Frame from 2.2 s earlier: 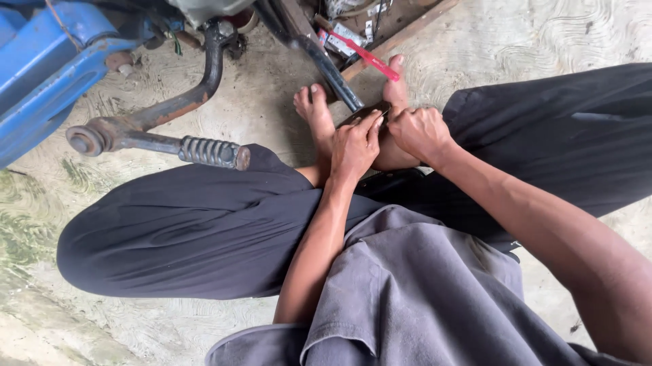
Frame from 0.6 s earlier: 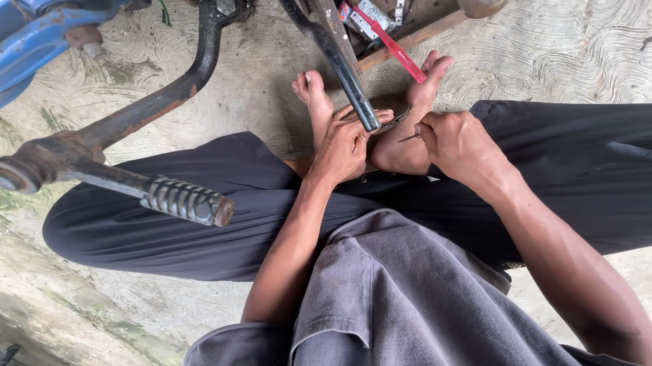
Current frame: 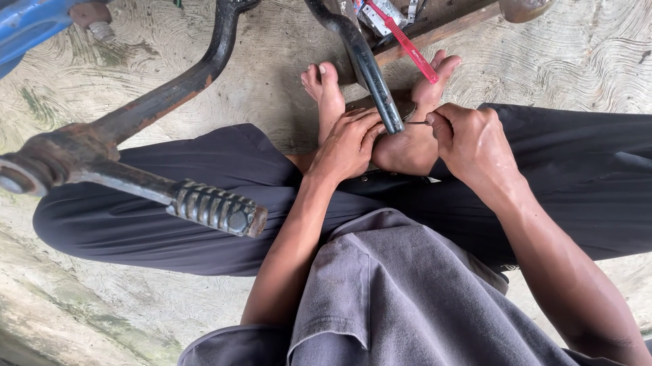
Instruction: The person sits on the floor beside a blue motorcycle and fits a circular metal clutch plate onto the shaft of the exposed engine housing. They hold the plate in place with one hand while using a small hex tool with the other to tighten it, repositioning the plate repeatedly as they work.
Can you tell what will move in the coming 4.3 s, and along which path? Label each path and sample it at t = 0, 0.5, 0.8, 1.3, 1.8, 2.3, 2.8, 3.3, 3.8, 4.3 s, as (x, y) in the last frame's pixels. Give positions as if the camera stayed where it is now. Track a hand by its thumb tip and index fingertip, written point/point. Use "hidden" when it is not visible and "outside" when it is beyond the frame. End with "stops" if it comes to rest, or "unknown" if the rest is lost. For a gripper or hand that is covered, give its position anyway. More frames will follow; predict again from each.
dark round metal clutch plate: (383, 110) (390, 108) (391, 104) (384, 103) (395, 98) (399, 102) (389, 99) (397, 104) (398, 96) (399, 92)
small thin hex tool: (418, 123) (409, 126) (404, 123) (396, 118) (403, 112) (406, 112) (430, 106) (431, 111) hidden hidden
left hand: (380, 129)/(396, 121) (380, 130)/(392, 122) (372, 129)/(384, 122) (378, 121)/(384, 111) (392, 104)/(396, 105) (394, 111)/(392, 107) (399, 125)/(387, 95) (380, 123)/(399, 101) (382, 130)/(399, 106) (389, 127)/(395, 108)
right hand: (433, 118)/(436, 128) (418, 123)/(421, 129) (421, 126)/(420, 120) (423, 104)/(426, 110) (432, 94)/(431, 106) (429, 101)/(437, 104) (433, 119)/(439, 116) (446, 117)/(447, 119) (418, 118)/(434, 125) (421, 120)/(425, 116)

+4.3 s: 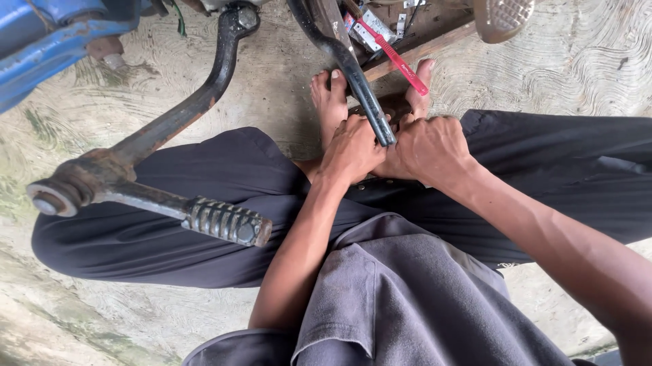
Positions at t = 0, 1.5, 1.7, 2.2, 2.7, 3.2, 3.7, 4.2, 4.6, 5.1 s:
dark round metal clutch plate: (389, 110) (398, 117) (365, 125) (364, 124) (370, 121) (369, 127) (369, 121) stops
small thin hex tool: hidden hidden (422, 138) (405, 145) (397, 137) (393, 138) hidden hidden hidden hidden
left hand: (380, 143)/(386, 124) (395, 132)/(395, 126) (372, 138)/(373, 126) (355, 142)/(363, 127) (364, 139)/(368, 126) (371, 147)/(375, 132) (368, 149)/(374, 128) (382, 136)/(374, 130) (382, 136)/(374, 131) (378, 133)/(370, 130)
right hand: (411, 136)/(414, 132) (414, 130)/(433, 130) (414, 152)/(437, 150) (410, 153)/(407, 155) (408, 148)/(411, 152) (402, 142)/(413, 144) (391, 139)/(399, 133) (390, 139)/(401, 139) (389, 141)/(398, 137) (398, 131)/(410, 131)

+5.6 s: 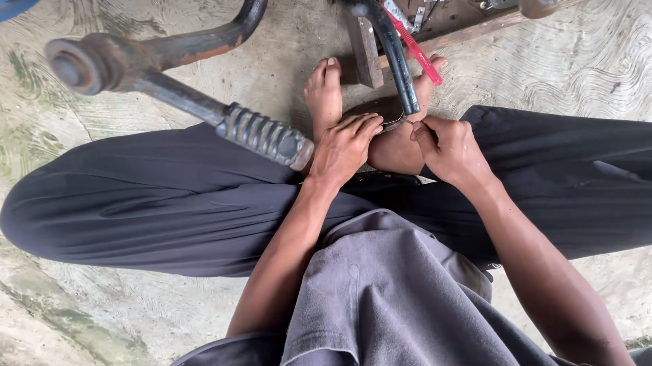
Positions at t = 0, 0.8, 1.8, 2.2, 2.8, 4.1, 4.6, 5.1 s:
small thin hex tool: (410, 122) (400, 125) (398, 125) (396, 125) (395, 124) hidden hidden hidden
left hand: (378, 126)/(381, 120) (379, 94)/(342, 64) (340, 70)/(347, 69) (367, 136)/(380, 117) (376, 125)/(371, 101) (368, 127)/(380, 115) (381, 122)/(383, 107) (381, 122)/(380, 114)
right hand: (417, 125)/(421, 142) (417, 139)/(413, 139) (412, 135)/(424, 149) (407, 134)/(425, 144) (408, 129)/(409, 132) (393, 132)/(403, 125) (410, 122)/(409, 119) (412, 122)/(413, 126)

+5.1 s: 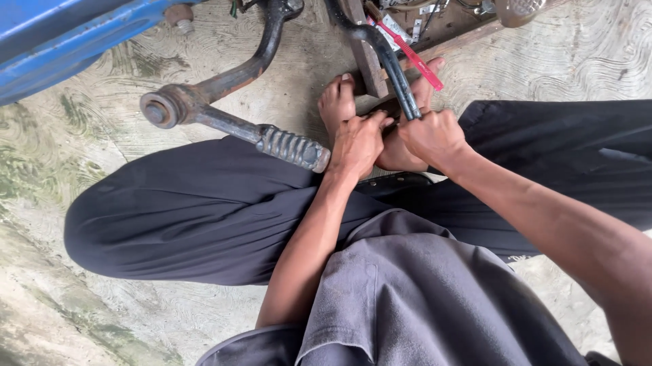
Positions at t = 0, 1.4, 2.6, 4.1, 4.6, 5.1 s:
dark round metal clutch plate: (385, 111) (390, 125) (372, 120) (381, 116) stops
left hand: (388, 122)/(387, 115) (392, 138)/(390, 116) (369, 123)/(368, 129) (376, 129)/(381, 125) stops
right hand: (419, 120)/(420, 123) (406, 159)/(411, 151) (417, 120)/(418, 113) (422, 124)/(434, 134) (409, 119)/(418, 127) (409, 124)/(419, 135)

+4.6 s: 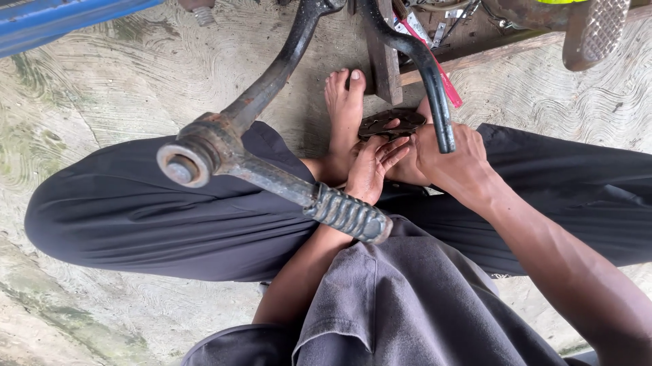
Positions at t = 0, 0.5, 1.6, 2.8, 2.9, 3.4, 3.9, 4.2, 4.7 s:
dark round metal clutch plate: (391, 125) (392, 124) (389, 121) (408, 126) (410, 126) (413, 119) (415, 126) (407, 134) (406, 127)
small thin hex tool: hidden hidden hidden hidden hidden hidden hidden (414, 139) (428, 144)
left hand: (384, 137)/(393, 132) (384, 137)/(392, 133) (380, 140)/(378, 142) (399, 134)/(406, 133) (403, 133)/(402, 131) (406, 130)/(406, 128) (408, 138)/(411, 129) (397, 148)/(407, 134) (405, 148)/(413, 130)
right hand: (421, 135)/(427, 144) (421, 142)/(428, 154) (412, 139)/(416, 138) (429, 137)/(426, 140) (430, 136)/(427, 140) (431, 135)/(430, 139) (432, 143)/(434, 138) (420, 152)/(429, 146) (445, 161)/(437, 151)

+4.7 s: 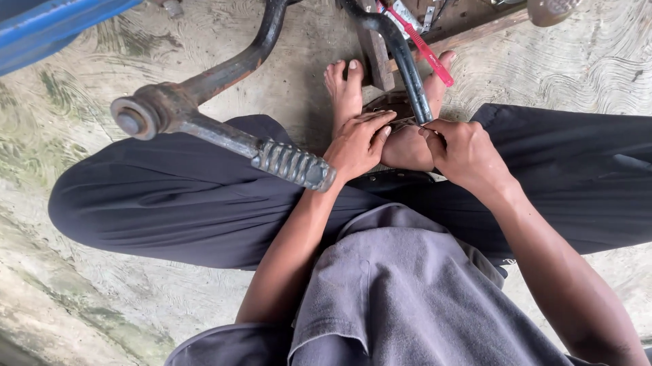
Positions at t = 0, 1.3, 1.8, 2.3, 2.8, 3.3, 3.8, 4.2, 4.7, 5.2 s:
dark round metal clutch plate: (390, 110) (393, 115) (394, 115) (402, 111) (404, 108) (401, 102) (410, 96) (411, 102) (399, 105) (414, 122)
small thin hex tool: (416, 125) (419, 124) (430, 117) (429, 115) (411, 112) (414, 112) (416, 113) (418, 106) (442, 124) (452, 123)
left hand: (392, 130)/(398, 112) (384, 127)/(404, 105) (398, 124)/(405, 110) (396, 125)/(404, 123) (402, 123)/(402, 119) (411, 116)/(406, 113) (417, 111)/(418, 105) (410, 118)/(401, 111) (414, 118)/(397, 101) (405, 135)/(424, 117)
right hand: (434, 139)/(426, 132) (431, 131)/(429, 129) (441, 124)/(441, 125) (442, 121)/(442, 124) (433, 117)/(434, 125) (431, 114)/(429, 116) (426, 117)/(426, 122) (428, 120)/(432, 121) (436, 131)/(453, 146) (443, 131)/(449, 141)

